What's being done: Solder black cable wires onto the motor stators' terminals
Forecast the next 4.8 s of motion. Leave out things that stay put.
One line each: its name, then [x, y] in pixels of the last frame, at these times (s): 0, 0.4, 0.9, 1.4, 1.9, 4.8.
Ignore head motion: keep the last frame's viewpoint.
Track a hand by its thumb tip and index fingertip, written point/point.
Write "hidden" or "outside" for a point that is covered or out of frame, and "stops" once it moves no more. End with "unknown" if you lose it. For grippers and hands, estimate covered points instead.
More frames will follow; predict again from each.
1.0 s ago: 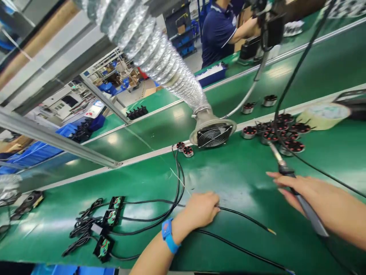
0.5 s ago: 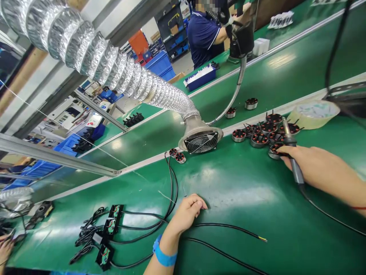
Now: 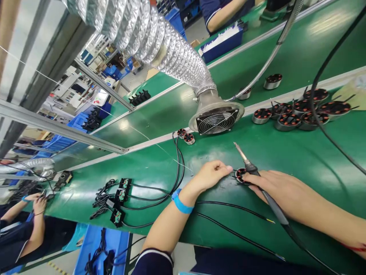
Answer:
soldering iron: [263, 191] [257, 185] [257, 183] [256, 182] [257, 183] [269, 160]
left hand: [233, 167]/[226, 172] [228, 165]/[228, 171] [241, 168]/[234, 175] [235, 175]/[232, 181] [237, 187]/[235, 190] [183, 114]/[183, 113]
right hand: [253, 185]/[240, 180] [245, 181]/[238, 172] [244, 180]/[237, 169] [244, 181]/[236, 169] [245, 180]/[236, 169] [255, 162]/[247, 150]

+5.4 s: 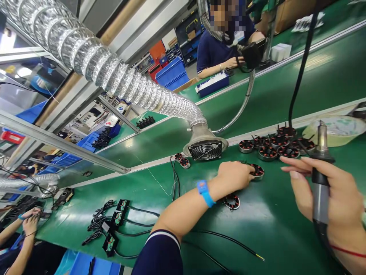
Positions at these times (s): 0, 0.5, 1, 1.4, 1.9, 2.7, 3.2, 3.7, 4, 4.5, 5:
soldering iron: [321, 191] [290, 196] [267, 200] [244, 206] [259, 214] [260, 223] [258, 226] [251, 220] [258, 206] [266, 212] [271, 223]
round motor stator: [232, 202] [232, 202] [232, 202] [231, 199] [238, 195] stops
round motor stator: [256, 172] [253, 157] stops
black cable with circuit box: [197, 231] [197, 231] [197, 231] [176, 227] [171, 221] [167, 220] [173, 220] [171, 219] [169, 216] [174, 213] [183, 208]
thin silver solder wire: [152, 174] [153, 173] [151, 173] [141, 162] [141, 162] [141, 162] [141, 162] [141, 162] [141, 162] [141, 162] [162, 173]
left hand: [254, 174]/[253, 173] [182, 180]/[186, 177] [171, 187]/[174, 190] [240, 251]/[235, 238] [225, 216]/[225, 217] [223, 229]/[228, 242] [229, 210]/[228, 230] [237, 218]/[226, 219] [222, 200]/[222, 201] [223, 198]/[223, 200] [224, 197]/[223, 200]

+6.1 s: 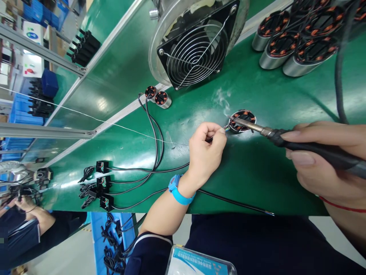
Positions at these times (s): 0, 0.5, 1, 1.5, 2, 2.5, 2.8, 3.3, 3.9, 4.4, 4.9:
soldering iron: [317, 150] [312, 126] [267, 118] [262, 132] [260, 134] [269, 122] [268, 127] [274, 123] [267, 124] [332, 117] [314, 167]
thin silver solder wire: [117, 125] [109, 125] [101, 122] [91, 123] [88, 122] [87, 119] [90, 114] [94, 115] [95, 122] [101, 120] [114, 120]
left hand: [222, 129]/[221, 134] [220, 127]/[221, 132] [220, 127]/[220, 132] [223, 129]/[220, 132] [220, 130]/[219, 133] [223, 128]/[220, 132] [230, 127]/[224, 133] [231, 127]/[229, 132] [223, 131]/[222, 135] stops
right hand: [280, 147]/[272, 139] [261, 122]/[243, 103] [230, 122]/[218, 107] [235, 129]/[224, 109] [233, 127]/[224, 110] [239, 124]/[233, 98] [237, 126]/[230, 100] [237, 125]/[231, 102] [236, 124]/[225, 104] [277, 118]/[267, 97] [269, 155]/[271, 153]

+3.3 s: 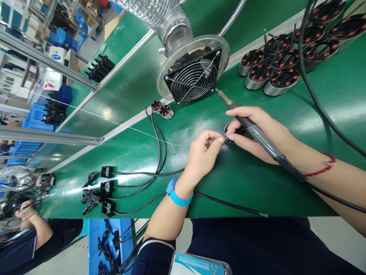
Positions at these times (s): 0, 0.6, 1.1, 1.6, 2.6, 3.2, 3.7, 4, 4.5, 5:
soldering iron: [256, 132] [251, 133] [287, 128] [284, 165] [281, 154] [259, 139] [245, 147] [246, 144] [247, 143] [246, 140]
thin silver solder wire: [123, 123] [122, 126] [124, 125] [129, 125] [130, 128] [125, 127] [123, 129] [123, 120] [126, 117] [124, 126]
left hand: [224, 135]/[222, 140] [217, 138]/[217, 142] [214, 140]/[217, 142] [216, 139]/[218, 142] [215, 137]/[218, 141] [215, 137]/[217, 141] [214, 138]/[216, 139] stops
right hand: [228, 134]/[222, 115] [227, 133]/[218, 117] [253, 128]/[245, 112] [253, 157]/[254, 156] [252, 150]/[248, 139] [232, 136]/[226, 114] [226, 139]/[219, 122] [225, 139]/[218, 122] [227, 137]/[217, 122] [229, 137]/[216, 121]

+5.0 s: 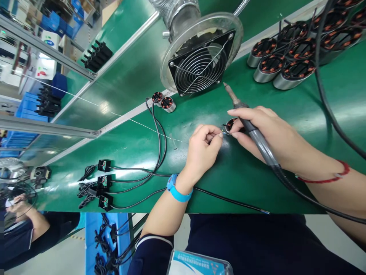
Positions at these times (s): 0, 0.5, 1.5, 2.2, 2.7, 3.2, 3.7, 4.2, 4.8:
soldering iron: [254, 135] [296, 138] [292, 171] [292, 151] [261, 137] [250, 135] [247, 140] [248, 139] [258, 133]
round motor stator: [233, 126] [236, 127] [236, 127] [236, 127] [234, 126] [229, 131] [230, 132] [225, 132] [234, 147]
black cable with circuit box: [165, 175] [165, 174] [167, 173] [166, 173] [165, 172] [164, 174] [163, 175] [159, 175] [157, 175]
thin silver solder wire: [123, 117] [127, 121] [134, 120] [132, 119] [128, 116] [127, 115] [124, 115] [124, 117] [121, 121]
left hand: [218, 135]/[221, 136] [222, 135]/[222, 136] [223, 134]/[224, 137] [223, 133]/[224, 135] [223, 132]/[223, 135] [220, 133]/[219, 134] [227, 132]/[217, 131] [223, 133]/[211, 128] [218, 135]/[215, 141]
right hand: [235, 132]/[223, 113] [262, 134]/[260, 117] [263, 161]/[259, 161] [260, 150]/[260, 127] [239, 132]/[225, 119] [231, 135]/[220, 121] [226, 135]/[214, 122] [227, 136]/[220, 122] [224, 133]/[224, 114]

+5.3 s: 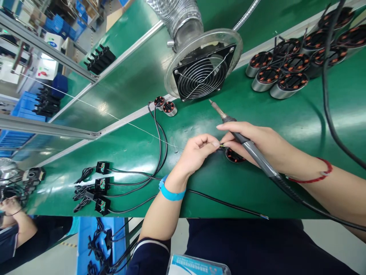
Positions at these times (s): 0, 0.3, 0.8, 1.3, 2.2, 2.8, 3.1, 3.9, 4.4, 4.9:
soldering iron: [250, 147] [254, 143] [242, 153] [251, 148] [244, 143] [241, 143] [249, 135] [247, 150] [320, 99] [275, 135]
round motor stator: [234, 154] [237, 153] [228, 149] [234, 142] [224, 143] [223, 141] [205, 131] [175, 116] stops
round motor stator: [289, 85] [289, 85] [289, 85] [289, 85] [289, 85] [289, 85] [289, 85] [289, 85] [286, 85] [251, 119]
black cable with circuit box: [158, 178] [159, 177] [156, 179] [157, 180] [154, 180] [155, 180] [148, 177] [155, 181] stops
thin silver solder wire: [126, 122] [126, 121] [121, 122] [115, 121] [114, 118] [116, 119] [115, 115] [134, 127] [146, 138] [132, 131]
left hand: [225, 142]/[216, 147] [227, 142]/[216, 147] [214, 139]/[211, 144] [222, 144]/[219, 147] [215, 139]/[210, 142] [224, 142]/[214, 147] [193, 122]/[192, 126] [223, 149]/[208, 138] [206, 152]/[209, 156] [210, 152]/[212, 152]
right hand: [226, 143]/[214, 132] [226, 140]/[218, 124] [226, 145]/[215, 135] [231, 139]/[224, 128] [223, 139]/[214, 125] [222, 137]/[216, 126] [226, 132]/[222, 117] [223, 144]/[216, 134] [296, 98]/[284, 87] [259, 125]/[247, 124]

